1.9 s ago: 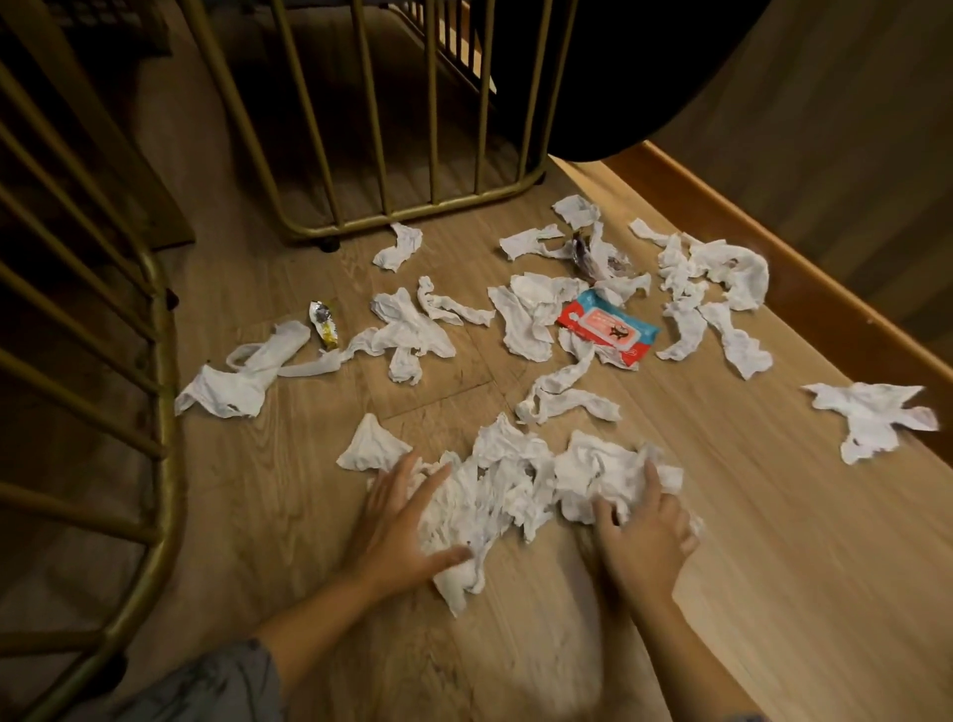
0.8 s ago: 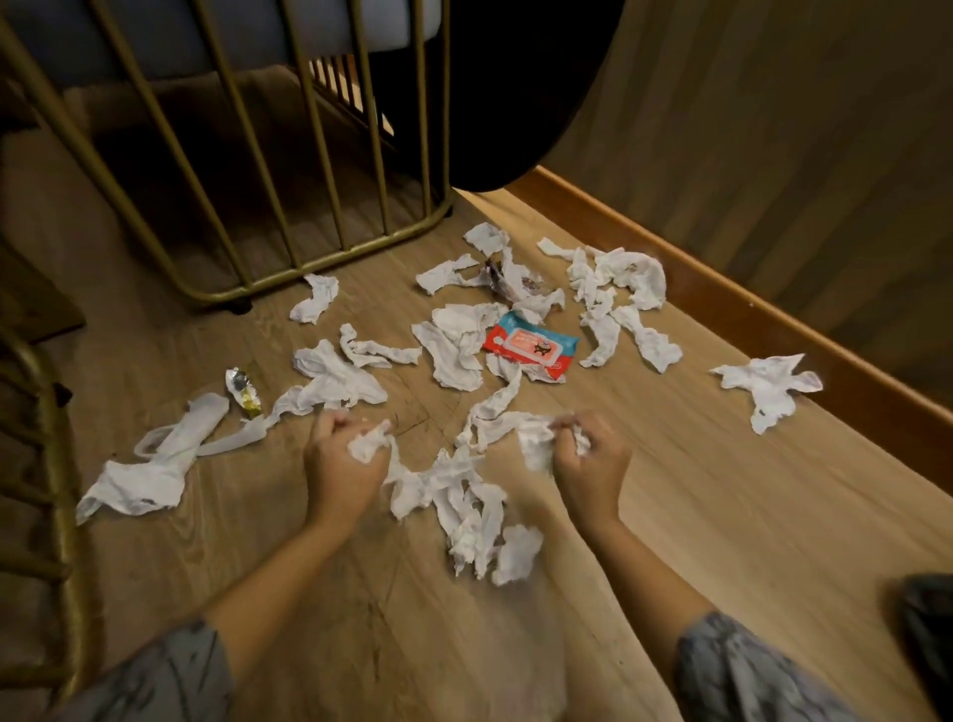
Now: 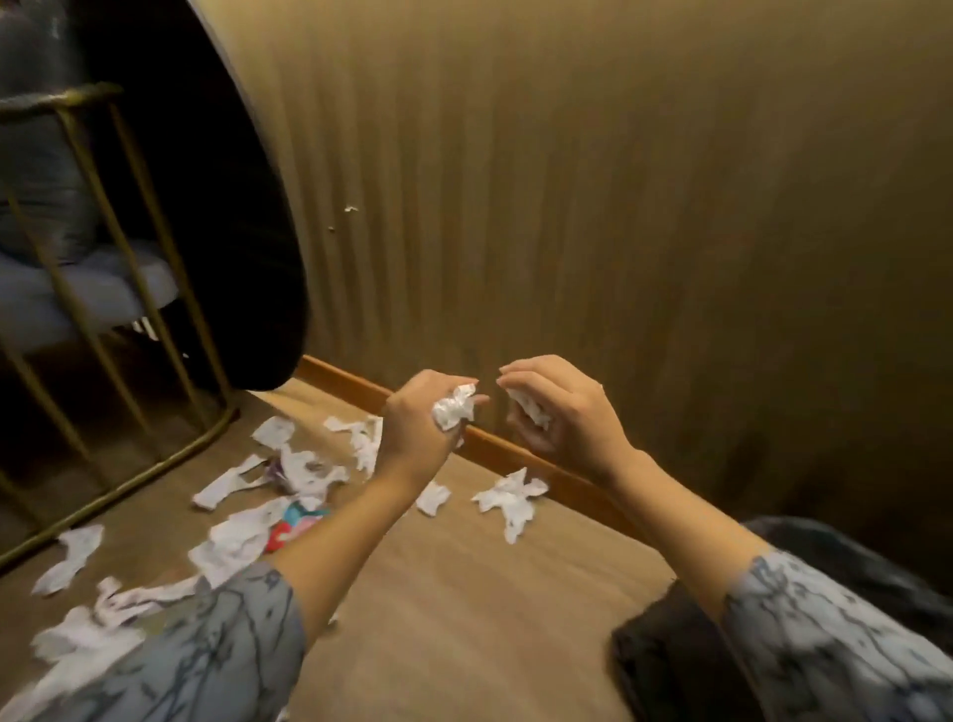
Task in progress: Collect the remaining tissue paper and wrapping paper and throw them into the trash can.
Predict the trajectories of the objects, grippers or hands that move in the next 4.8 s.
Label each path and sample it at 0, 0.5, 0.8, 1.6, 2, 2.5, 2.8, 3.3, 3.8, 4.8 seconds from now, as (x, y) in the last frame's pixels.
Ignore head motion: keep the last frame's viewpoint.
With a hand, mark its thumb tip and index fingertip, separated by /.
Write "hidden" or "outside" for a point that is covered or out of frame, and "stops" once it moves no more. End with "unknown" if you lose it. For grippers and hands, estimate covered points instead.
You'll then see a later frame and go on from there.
crumpled white tissue wad: (454, 405) (851, 518) (844, 591) hidden hidden hidden hidden hidden hidden hidden
crumpled white tissue wad: (529, 406) (928, 594) hidden hidden hidden hidden hidden hidden hidden hidden
crumpled white tissue clump: outside outside outside outside outside outside outside (274, 682) (315, 639) (283, 702)
long white tissue: outside outside outside outside outside outside outside outside (131, 698) (199, 721)
silver and yellow foil wrapper: outside outside outside outside outside outside outside (14, 711) hidden hidden
left hand: (479, 404)/(469, 390) (846, 520)/(835, 489) (839, 593)/(833, 545) (320, 565)/(313, 537) (127, 703)/(115, 676) outside outside outside (158, 712)/(124, 675) outside
right hand: (505, 398)/(505, 383) (896, 563)/(897, 556) (937, 621)/(941, 590) (362, 534)/(377, 448) outside/(254, 626) outside/(204, 686) outside (209, 686)/(213, 645) (260, 639)/(276, 602) (226, 707)/(245, 700)

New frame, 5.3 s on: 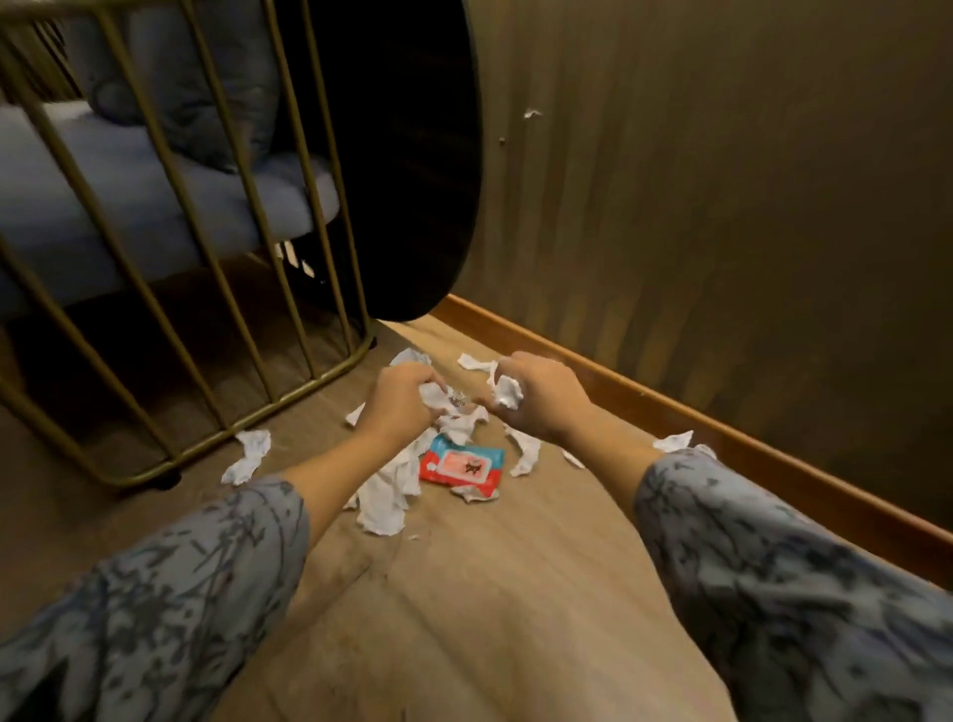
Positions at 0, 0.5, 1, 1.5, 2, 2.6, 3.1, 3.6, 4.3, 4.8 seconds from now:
crumpled white tissue clump: (508, 392) (874, 438) outside hidden hidden hidden hidden hidden hidden hidden
long white tissue: (435, 396) (844, 416) outside hidden hidden hidden hidden hidden hidden hidden
twisted white tissue strip: (318, 497) (318, 497) (318, 497) (318, 497) (318, 497) (318, 497) (322, 473) (357, 497) hidden hidden
small white tissue piece: (247, 456) (247, 456) (247, 456) (247, 456) (247, 456) (247, 456) (288, 504) hidden hidden hidden
large white tissue: (387, 491) (387, 491) (387, 491) (387, 491) (387, 491) (387, 491) (378, 519) (405, 574) (451, 494) hidden
narrow white tissue piece: (382, 400) (382, 400) (382, 400) (382, 400) (382, 400) (382, 400) (382, 400) (382, 400) (392, 391) (394, 435)
left hand: (440, 413)/(447, 397) (852, 427)/(852, 412) outside outside (482, 410)/(478, 407) (329, 499)/(304, 456) (290, 468)/(275, 457) (358, 504)/(360, 491) (405, 404)/(400, 418) (388, 438)/(387, 432)
right hand: (478, 401)/(490, 384) (952, 386)/(935, 422) outside outside (528, 409)/(537, 369) (367, 500)/(390, 440) (373, 514)/(378, 507) (390, 551)/(412, 557) (442, 459)/(466, 442) (443, 491)/(466, 463)

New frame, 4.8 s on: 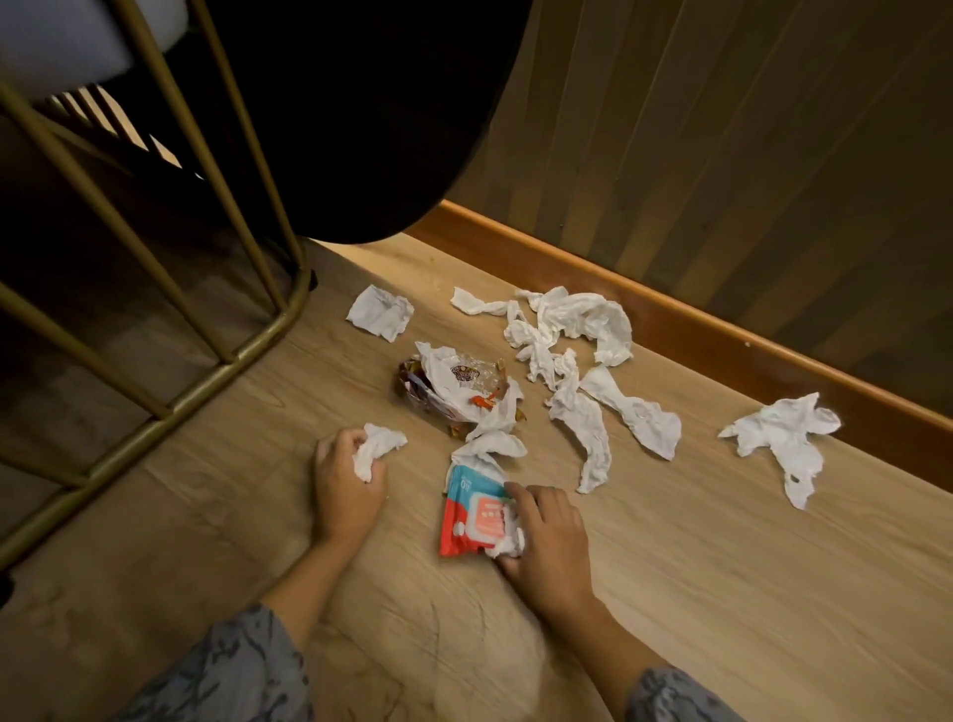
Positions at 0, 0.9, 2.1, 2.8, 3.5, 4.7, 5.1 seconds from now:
red and blue wipes packet: (481, 514) (662, 430) outside outside hidden hidden hidden
narrow white tissue piece: (375, 447) (545, 484) outside hidden hidden hidden hidden
clear and red wrapper with tissue: (456, 387) (456, 387) (456, 387) (456, 387) (456, 387) (467, 392) (462, 422)
bow-shaped white tissue: (636, 414) (636, 414) (636, 414) (636, 414) (636, 414) (620, 419) (597, 439)
left hand: (371, 462)/(367, 452) (593, 517)/(566, 501) outside outside (599, 486)/(609, 456) (464, 338)/(463, 357) (488, 428)/(472, 413)
right hand: (480, 546)/(503, 490) (689, 445)/(671, 389) outside outside (536, 587)/(559, 548) (673, 407)/(677, 410) (599, 452)/(600, 456)

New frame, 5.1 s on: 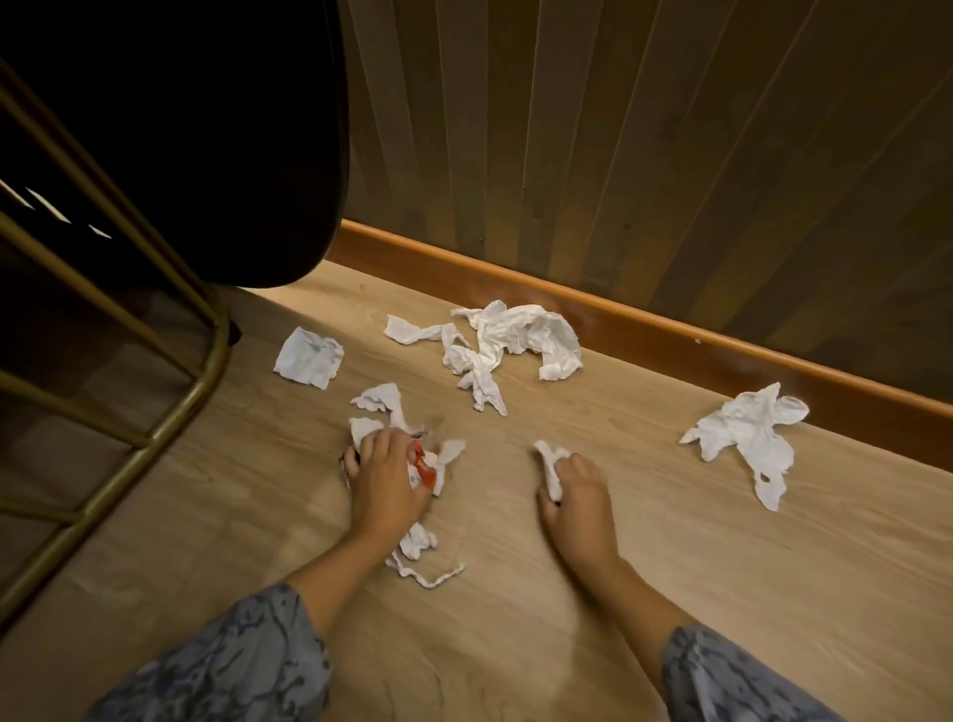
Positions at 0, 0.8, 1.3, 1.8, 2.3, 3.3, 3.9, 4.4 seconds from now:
clear and red wrapper with tissue: (412, 463) (347, 499) (358, 503) (322, 483) (344, 579) (404, 458) (402, 440) (352, 384)
square white tissue piece: (308, 357) (308, 357) (308, 357) (308, 357) (308, 357) (308, 357) (308, 357) (328, 349)
bow-shaped white tissue: (551, 466) (458, 587) (538, 494) (444, 511) (691, 438) hidden hidden hidden
rounded white tissue clump: (532, 333) (532, 333) (532, 333) (532, 333) (532, 333) (510, 330) (566, 423) (477, 408)
small bent white tissue scrap: (381, 400) (381, 400) (381, 400) (381, 400) (381, 400) (412, 440) hidden hidden
left hand: (432, 474)/(412, 462) (384, 490)/(350, 502) (371, 505)/(354, 511) (315, 508)/(324, 445) (385, 609)/(355, 577) (407, 447)/(412, 414) (405, 439)/(408, 417) (362, 388)/(351, 361)
right hand: (552, 484)/(553, 488) (446, 579)/(458, 583) (497, 494)/(524, 483) (427, 511)/(436, 513) (677, 424)/(681, 419) (529, 350)/(516, 324) (550, 421)/(565, 417) (467, 408)/(454, 376)

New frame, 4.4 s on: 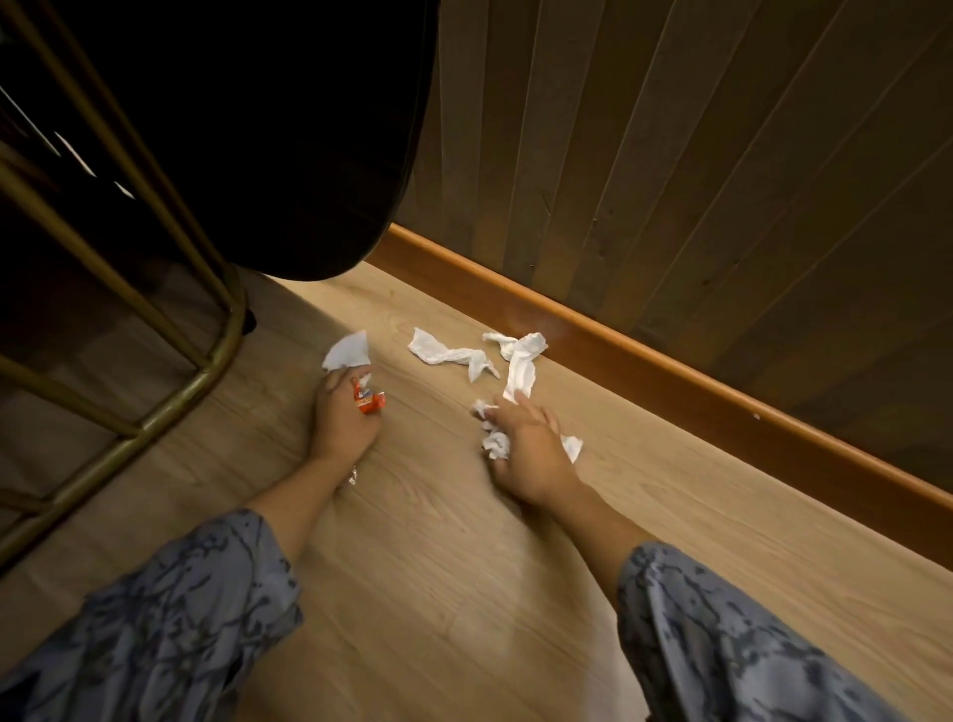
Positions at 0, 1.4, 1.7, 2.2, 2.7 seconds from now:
clear and red wrapper with tissue: (368, 396) (470, 426) (470, 452) (626, 338) outside
rounded white tissue clump: (496, 442) (510, 431) (544, 505) (701, 475) hidden
left hand: (377, 404)/(370, 371) (480, 418)/(466, 418) (477, 460)/(486, 436) (680, 364)/(676, 359) outside
right hand: (489, 446)/(480, 408) (506, 437)/(509, 422) (537, 510)/(520, 504) (679, 478)/(670, 447) unknown

